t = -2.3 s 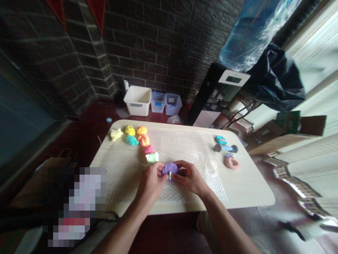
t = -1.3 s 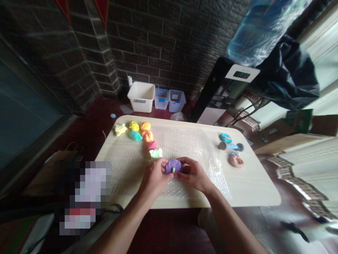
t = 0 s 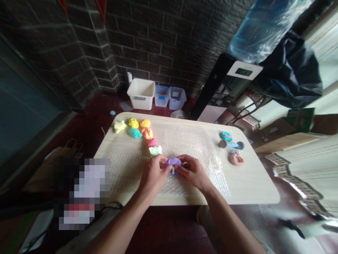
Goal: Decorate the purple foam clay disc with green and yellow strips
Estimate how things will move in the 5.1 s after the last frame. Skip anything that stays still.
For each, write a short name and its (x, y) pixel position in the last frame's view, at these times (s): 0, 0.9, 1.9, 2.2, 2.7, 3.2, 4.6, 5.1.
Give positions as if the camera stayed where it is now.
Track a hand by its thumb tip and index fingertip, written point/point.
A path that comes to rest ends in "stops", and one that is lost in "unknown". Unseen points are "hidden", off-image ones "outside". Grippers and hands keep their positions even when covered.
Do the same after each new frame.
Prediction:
left hand: (169, 166)/(169, 163) (170, 168)/(168, 163) (171, 170)/(168, 163) (171, 170)/(168, 163) (170, 172)/(168, 163) (170, 171)/(168, 163) (166, 158)/(166, 168) (148, 145)/(152, 155)
right hand: (174, 166)/(175, 163) (174, 169)/(174, 163) (173, 171)/(174, 163) (172, 171)/(174, 163) (172, 174)/(174, 163) (173, 173)/(174, 163) (181, 155)/(181, 155) (135, 122)/(136, 115)

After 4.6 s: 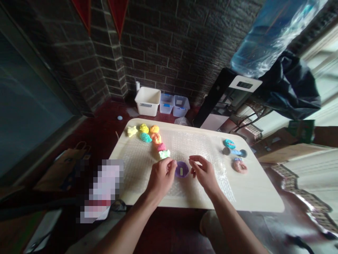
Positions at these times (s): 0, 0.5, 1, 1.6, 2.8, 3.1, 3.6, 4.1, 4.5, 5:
bright yellow foam clay lump: (144, 128) (144, 128) (160, 145) (199, 182) (207, 174) (209, 172) (206, 168) (209, 173) (204, 172) (210, 173)
left hand: (176, 162)/(176, 171) (162, 149)/(164, 158) (151, 146)/(156, 150) (204, 184)/(198, 177) (211, 170)/(210, 172) (213, 170)/(207, 169) (211, 171)/(205, 165) (210, 168)/(209, 172) (211, 178)/(207, 171) (214, 174)/(209, 169)
right hand: (189, 160)/(188, 160) (147, 128)/(148, 122) unknown

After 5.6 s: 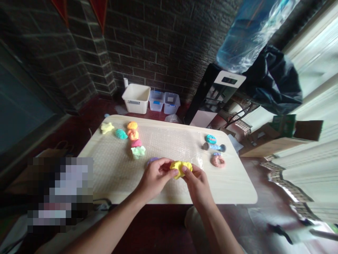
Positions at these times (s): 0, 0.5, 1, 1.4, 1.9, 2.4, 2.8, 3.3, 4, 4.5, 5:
bright yellow foam clay lump: (181, 169) (176, 171) (180, 169) (177, 172) (178, 174) (181, 169) (177, 166) (177, 178) (175, 178) stops
left hand: (180, 172)/(177, 167) (174, 165)/(173, 174) (177, 172)/(174, 158) (178, 170)/(176, 167) (178, 171)/(179, 168) (177, 166)/(176, 165) (178, 167)/(176, 160) (175, 172)/(180, 171) (176, 174)/(179, 171) (175, 172)/(179, 170) (175, 171)/(181, 172)
right hand: (182, 167)/(179, 170) (180, 167)/(183, 164) (176, 175)/(176, 170) (175, 178)/(174, 174) (178, 178)/(177, 174) (182, 171)/(184, 172) (178, 174)/(176, 173) (181, 176)/(177, 174) (180, 176)/(179, 179) (179, 176)/(179, 179) (178, 183)/(175, 186)

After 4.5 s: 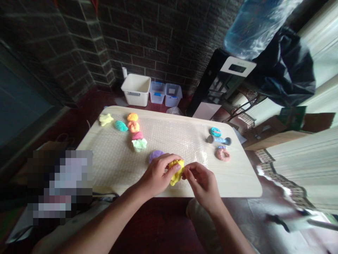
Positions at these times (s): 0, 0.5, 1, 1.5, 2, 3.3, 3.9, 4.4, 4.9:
bright yellow foam clay lump: (176, 171) (178, 173) (180, 169) (168, 167) (141, 166) (146, 160) (133, 147) (131, 148) (139, 154)
left hand: (180, 165)/(184, 164) (179, 165)/(186, 166) (180, 166)/(189, 164) (172, 161)/(179, 158) (147, 159)/(154, 156) (155, 161)/(156, 158) (140, 148)/(139, 145) (139, 148)/(138, 145) (145, 152)/(148, 148)
right hand: (184, 170)/(184, 173) (183, 177)/(179, 180) (184, 167)/(181, 178) (175, 162)/(175, 174) (150, 167)/(150, 172) (154, 159)/(154, 167) (179, 155)/(180, 169) (178, 158)/(174, 160) (162, 165)/(163, 163)

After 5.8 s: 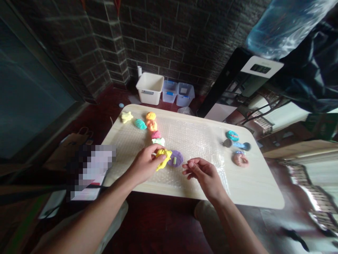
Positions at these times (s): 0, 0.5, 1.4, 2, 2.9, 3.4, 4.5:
left hand: (166, 155)/(166, 152) (159, 153)/(161, 149) (166, 155)/(170, 155) (166, 155)/(170, 156) (166, 156)/(169, 157) stops

